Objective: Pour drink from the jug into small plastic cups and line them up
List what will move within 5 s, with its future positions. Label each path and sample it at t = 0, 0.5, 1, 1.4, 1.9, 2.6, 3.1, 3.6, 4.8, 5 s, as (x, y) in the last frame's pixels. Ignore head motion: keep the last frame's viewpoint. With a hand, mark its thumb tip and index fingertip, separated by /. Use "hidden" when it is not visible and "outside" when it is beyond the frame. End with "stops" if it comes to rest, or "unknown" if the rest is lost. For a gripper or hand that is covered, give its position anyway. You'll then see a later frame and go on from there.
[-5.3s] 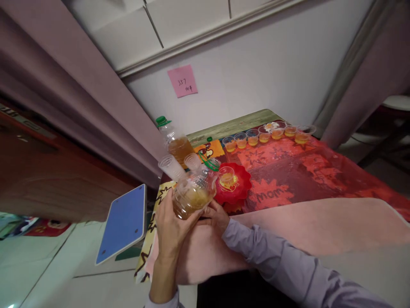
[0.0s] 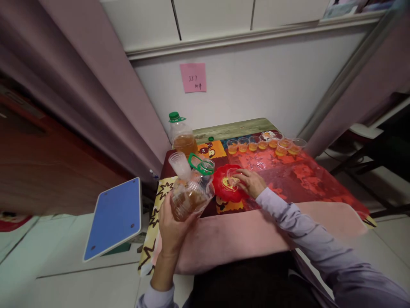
open plastic jug with green handle: (192, 194) (195, 194) (199, 196) (203, 194) (205, 193) (207, 192) stops
left hand: (197, 210)/(170, 191) (198, 210)/(175, 190) (203, 211)/(179, 186) (205, 208)/(184, 185) (207, 206)/(187, 183) (206, 204)/(190, 182) (207, 204)/(191, 182) (207, 205)/(190, 182) (204, 207)/(192, 183) (204, 206)/(192, 182)
right hand: (238, 181)/(233, 176) (207, 213)/(205, 190) (207, 215)/(203, 199) (210, 210)/(203, 203) (212, 209)/(204, 202) (215, 207)/(204, 202) stops

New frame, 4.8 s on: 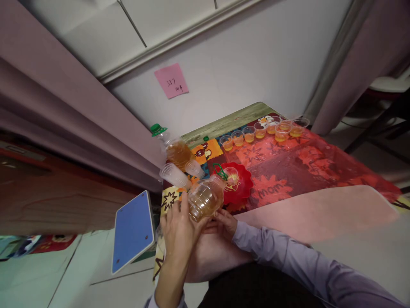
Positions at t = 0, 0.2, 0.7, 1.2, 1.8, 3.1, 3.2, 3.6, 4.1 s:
open plastic jug with green handle: (205, 198) (205, 198) (205, 197) (206, 197) (206, 197) (205, 198) (205, 198) (192, 205) (178, 219)
left hand: (202, 215)/(185, 193) (202, 215)/(185, 193) (204, 213)/(185, 191) (204, 213)/(186, 191) (203, 214)/(185, 192) (203, 214)/(185, 192) (204, 214)/(185, 192) (198, 220)/(171, 203) (183, 234)/(158, 223)
right hand: (213, 213)/(206, 211) (213, 213)/(206, 211) (214, 212)/(205, 211) (214, 212)/(204, 210) (214, 212)/(205, 210) (213, 213)/(206, 210) (213, 213)/(206, 209) (211, 222)/(204, 206) (218, 223)/(216, 218)

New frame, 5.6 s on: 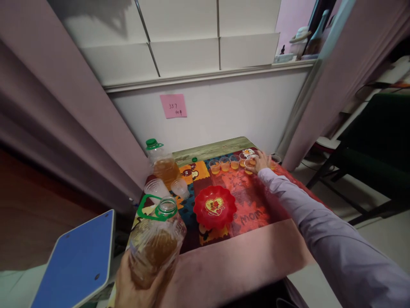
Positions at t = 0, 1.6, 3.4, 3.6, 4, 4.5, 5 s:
open plastic jug with green handle: (157, 242) (156, 247) (153, 249) (150, 253) (152, 249) (159, 238) (171, 235)
small clear plastic cup: hidden (183, 189) (211, 202) stops
left hand: (161, 261)/(132, 247) (162, 269)/(129, 255) (158, 270)/(130, 250) (153, 273)/(127, 254) (155, 275)/(133, 251) (166, 264)/(140, 243) (174, 260)/(153, 233)
right hand: (246, 166)/(251, 161) (178, 195)/(178, 188) (216, 208)/(211, 198) (217, 206)/(211, 197) (180, 253)/(179, 227) (173, 266)/(166, 240) (176, 268)/(171, 240)

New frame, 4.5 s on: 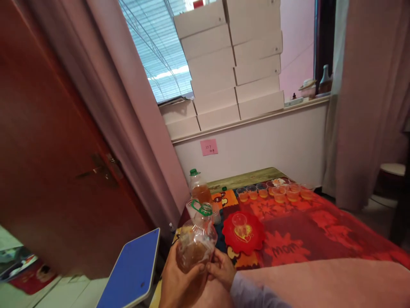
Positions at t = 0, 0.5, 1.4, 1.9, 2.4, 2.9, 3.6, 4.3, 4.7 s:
open plastic jug with green handle: (196, 241) (205, 242) (214, 238) stops
left hand: (200, 261)/(183, 241) (207, 261)/(192, 236) (211, 254)/(201, 229) (212, 253)/(203, 229) (212, 253)/(203, 228) stops
right hand: (206, 268)/(200, 251) (208, 271)/(205, 252) (216, 257)/(209, 258) (217, 255)/(208, 256) (217, 255)/(207, 259) stops

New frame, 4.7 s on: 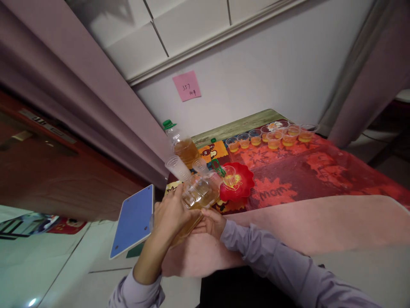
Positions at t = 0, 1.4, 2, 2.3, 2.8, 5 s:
open plastic jug with green handle: (199, 195) (199, 195) (199, 195) (199, 195) (189, 197) (179, 202)
small clear plastic cup: (229, 176) (229, 176) (229, 176) (229, 176) (229, 176) (260, 144)
left hand: (196, 208)/(184, 188) (197, 208)/(184, 185) (197, 208)/(183, 186) (197, 208)/(184, 186) (193, 213)/(172, 194) (186, 213)/(161, 201)
right hand: (200, 210)/(192, 212) (200, 210)/(192, 211) (200, 211)/(192, 211) (200, 211)/(193, 211) (196, 219)/(195, 203) (254, 145)/(262, 137)

